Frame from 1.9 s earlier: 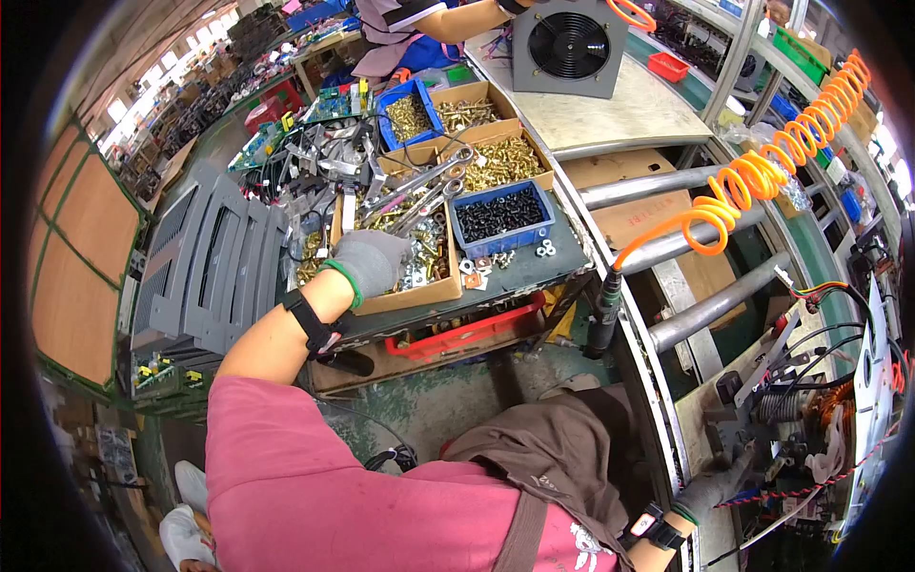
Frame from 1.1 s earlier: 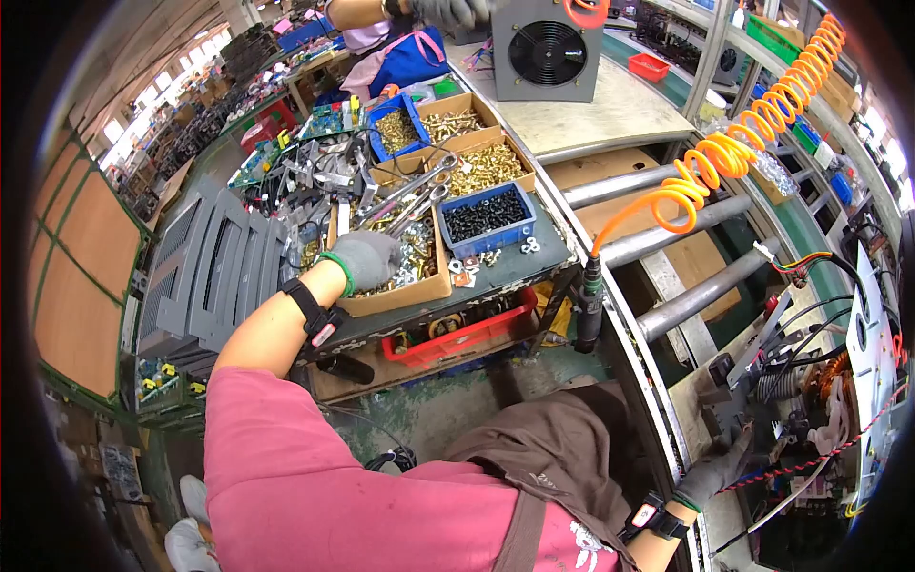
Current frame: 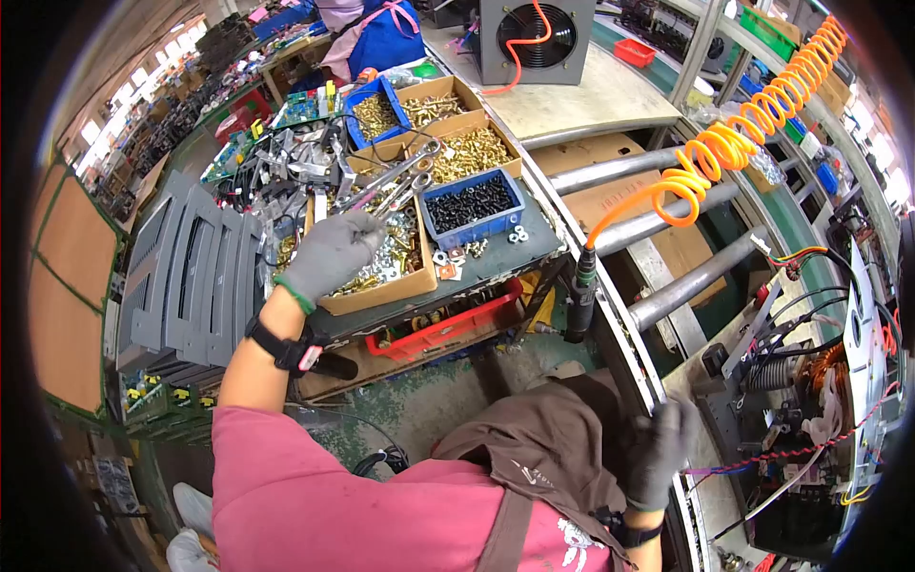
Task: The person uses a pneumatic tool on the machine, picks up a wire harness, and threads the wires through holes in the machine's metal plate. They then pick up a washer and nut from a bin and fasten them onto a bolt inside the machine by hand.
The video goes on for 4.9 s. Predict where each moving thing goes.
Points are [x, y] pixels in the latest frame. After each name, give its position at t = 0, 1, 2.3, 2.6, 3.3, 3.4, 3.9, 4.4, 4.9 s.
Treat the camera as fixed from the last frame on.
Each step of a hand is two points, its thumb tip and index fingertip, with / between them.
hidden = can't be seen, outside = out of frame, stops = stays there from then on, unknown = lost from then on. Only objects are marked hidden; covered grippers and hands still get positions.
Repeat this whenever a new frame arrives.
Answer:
red and black twisted wire: [779, 455] [779, 455] [779, 455] [779, 455] [779, 455] [814, 449] [835, 451] stops
left hand: [382, 244]/[378, 240] [445, 302]/[450, 324] [695, 461]/[696, 452] [708, 463]/[713, 453] [704, 442]/[712, 433] [709, 447]/[716, 437] [727, 433]/[734, 428] [742, 391]/[744, 395] [760, 408]/[760, 404]
right hand: [660, 411]/[667, 396] [451, 257]/[452, 247] [717, 480]/[719, 478] [714, 486]/[718, 482] [723, 501]/[739, 495] [720, 493]/[736, 488] [710, 453]/[727, 450] [730, 449]/[742, 449] [751, 448]/[757, 446]

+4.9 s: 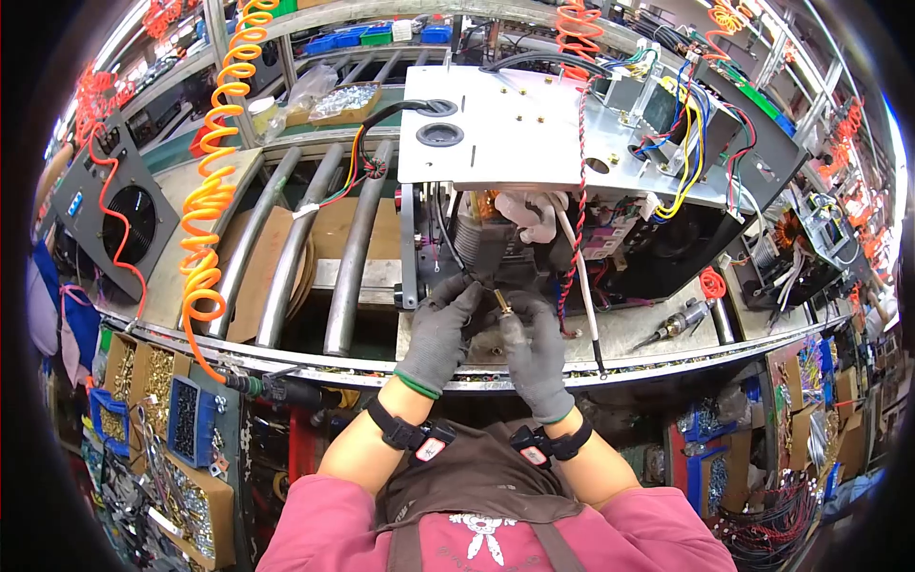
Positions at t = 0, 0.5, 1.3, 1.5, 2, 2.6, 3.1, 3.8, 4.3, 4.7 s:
black cable with ring lug: [448, 243] [446, 240] [457, 235] [451, 236] [462, 229] [475, 228] [490, 246] [481, 249] [477, 246] [474, 245]
short white-sleeved lead: [538, 229] [538, 229] [538, 229] [538, 229] [526, 232] [515, 234] [526, 235] stops
left hand: [473, 284]/[476, 275] [475, 285]/[480, 274] [499, 286]/[498, 271] [489, 286]/[489, 273] [505, 275]/[507, 261] [507, 284]/[508, 278] [501, 306]/[504, 302] [503, 317]/[505, 308] [509, 314]/[500, 293] [502, 313]/[496, 294]
right hand: [504, 318]/[515, 302] [498, 314]/[514, 301] [525, 294]/[536, 260] [513, 280]/[523, 245] [519, 290]/[529, 265] [518, 294]/[517, 272] [528, 306]/[517, 276] [527, 317]/[517, 289] [520, 310]/[512, 283] [525, 306]/[520, 278]

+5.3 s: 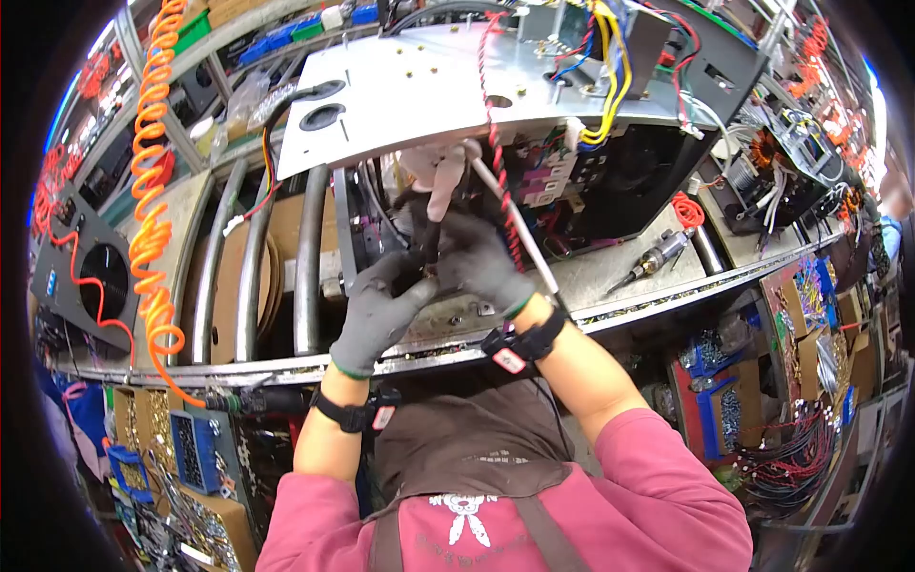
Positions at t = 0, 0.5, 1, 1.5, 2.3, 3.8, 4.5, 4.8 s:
brass bolt: hidden [435, 274] [448, 277] [454, 272] [458, 270] [450, 265] hidden hidden
black cable with ring lug: [385, 217] [392, 223] [401, 226] [401, 222] [401, 219] hidden hidden hidden
red and black twisted wire: [500, 169] [500, 169] [505, 176] [503, 173] [493, 170] [465, 162] [453, 152] [455, 157]
short white-sleeved lead: [443, 192] [445, 200] [443, 197] [448, 198] [445, 194] [435, 200] [422, 185] [415, 187]
left hand: [429, 287]/[425, 263] [438, 287]/[436, 264] [451, 293]/[446, 269] [455, 285]/[452, 266] [458, 282]/[460, 266] [434, 218]/[433, 207] [398, 187]/[399, 181] [399, 193]/[400, 184]
right hand: [442, 246]/[425, 222] [495, 317]/[485, 302] [469, 264]/[463, 253] [491, 281]/[496, 258] [558, 283]/[567, 262] [454, 270]/[449, 254] [464, 227]/[448, 209] [462, 225]/[448, 205]

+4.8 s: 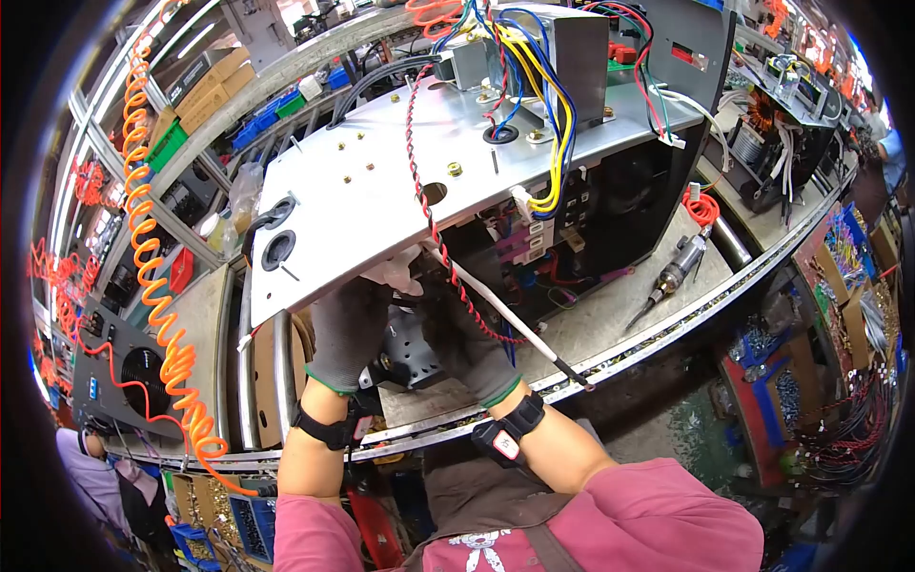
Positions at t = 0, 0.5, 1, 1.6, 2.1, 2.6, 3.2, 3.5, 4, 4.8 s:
red and black twisted wire: [435, 232] [438, 227] [468, 233] [521, 199] [486, 224] [456, 226] [459, 226] [456, 224] [464, 238] [473, 224]
short white-sleeved lead: [399, 277] [401, 275] [408, 266] [449, 238] [427, 254] [413, 266] [416, 272] [415, 272] [415, 276] [425, 268]
left hand: [384, 287]/[384, 278] [385, 283]/[384, 278] [385, 279]/[385, 270] [478, 387]/[469, 371] [491, 387]/[479, 377] [391, 307]/[395, 298] [410, 305]/[412, 292] [418, 291]/[416, 275] [413, 282]/[411, 253] [414, 288]/[426, 246]
right hand: [457, 301]/[440, 281] [452, 294]/[433, 277] [440, 294]/[434, 259] [457, 284]/[450, 286] [451, 292]/[447, 288] [442, 313]/[443, 288] [447, 298]/[440, 282] [437, 308]/[433, 281] [430, 311]/[430, 275] [444, 288]/[442, 265]

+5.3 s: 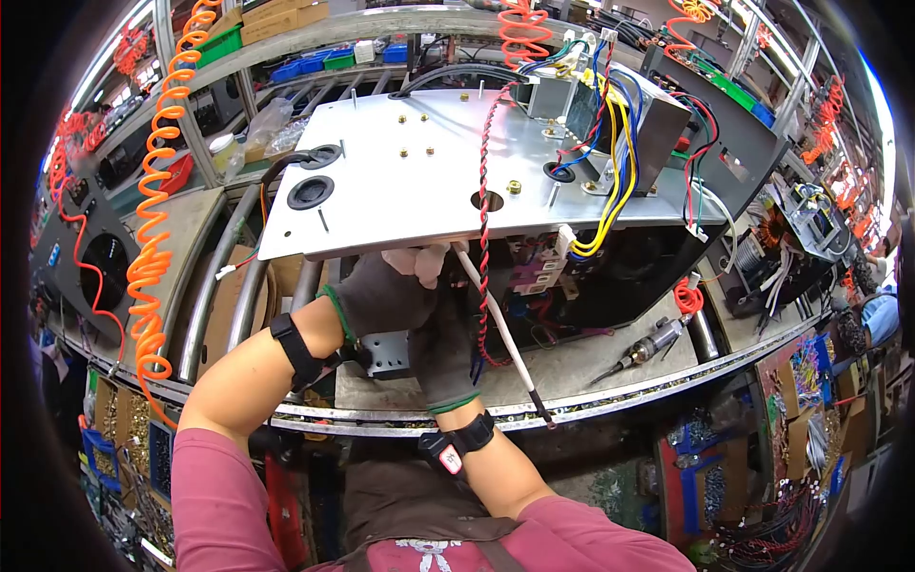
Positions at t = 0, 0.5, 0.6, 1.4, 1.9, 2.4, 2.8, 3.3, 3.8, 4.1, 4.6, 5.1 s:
red and black twisted wire: [483, 243] [482, 243] [480, 243] [510, 241] [490, 237] [474, 249] [475, 253] [465, 244] [466, 250] [466, 244] [469, 248] [478, 255]
short white-sleeved lead: [427, 266] [427, 267] [424, 268] [446, 268] [431, 269] [416, 280] stops
left hand: [431, 291]/[453, 246] [424, 292]/[441, 256] [422, 295]/[434, 265] [393, 270]/[397, 253] [396, 270]/[399, 261] [420, 272]/[418, 255] [410, 277]/[436, 252] [410, 275]/[438, 253] [405, 272]/[435, 250] [406, 273]/[438, 253] stops
right hand: [445, 296]/[454, 267] [443, 292]/[446, 262] [444, 292]/[446, 262] [443, 295]/[427, 260] [442, 294]/[447, 264] [432, 299]/[436, 272] [424, 307]/[433, 277] [425, 310]/[432, 279] [426, 307]/[431, 282] [432, 299]/[436, 276] [431, 303]/[436, 281] [426, 310]/[432, 285]

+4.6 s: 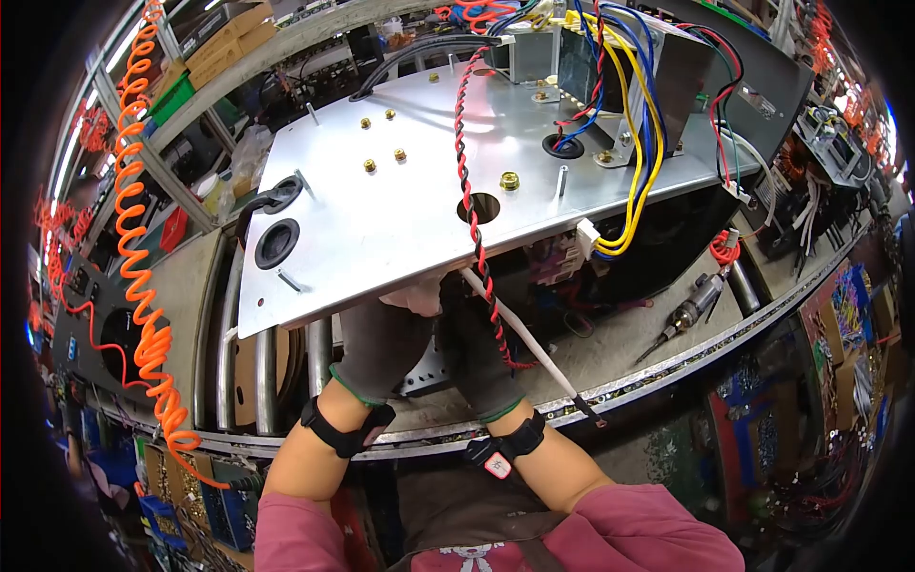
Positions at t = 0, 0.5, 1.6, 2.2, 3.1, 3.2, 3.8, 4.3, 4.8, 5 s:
red and black twisted wire: [476, 243] [488, 248] [502, 249] [508, 241] [566, 235] [566, 216] [593, 198] [591, 185] [570, 200] [576, 202]
short white-sleeved lead: [423, 297] [428, 296] [435, 282] [439, 267] [480, 250] [485, 253] [513, 251] [514, 249] [496, 261] [500, 260]
left hand: [407, 298]/[440, 265] [413, 298]/[440, 265] [457, 307]/[442, 256] [452, 300]/[449, 255] [472, 423]/[465, 401] [481, 415]/[472, 394] [474, 401]/[475, 388] [476, 399]/[476, 387] [446, 350]/[433, 295] [450, 347]/[434, 291]
right hand: [447, 312]/[448, 286] [443, 320]/[445, 292] [473, 288]/[443, 262] [450, 291]/[440, 280] [464, 308]/[467, 299] [466, 305]/[470, 297] [475, 290]/[472, 291] [480, 288]/[476, 289] [464, 302]/[458, 283] [467, 302]/[461, 283]

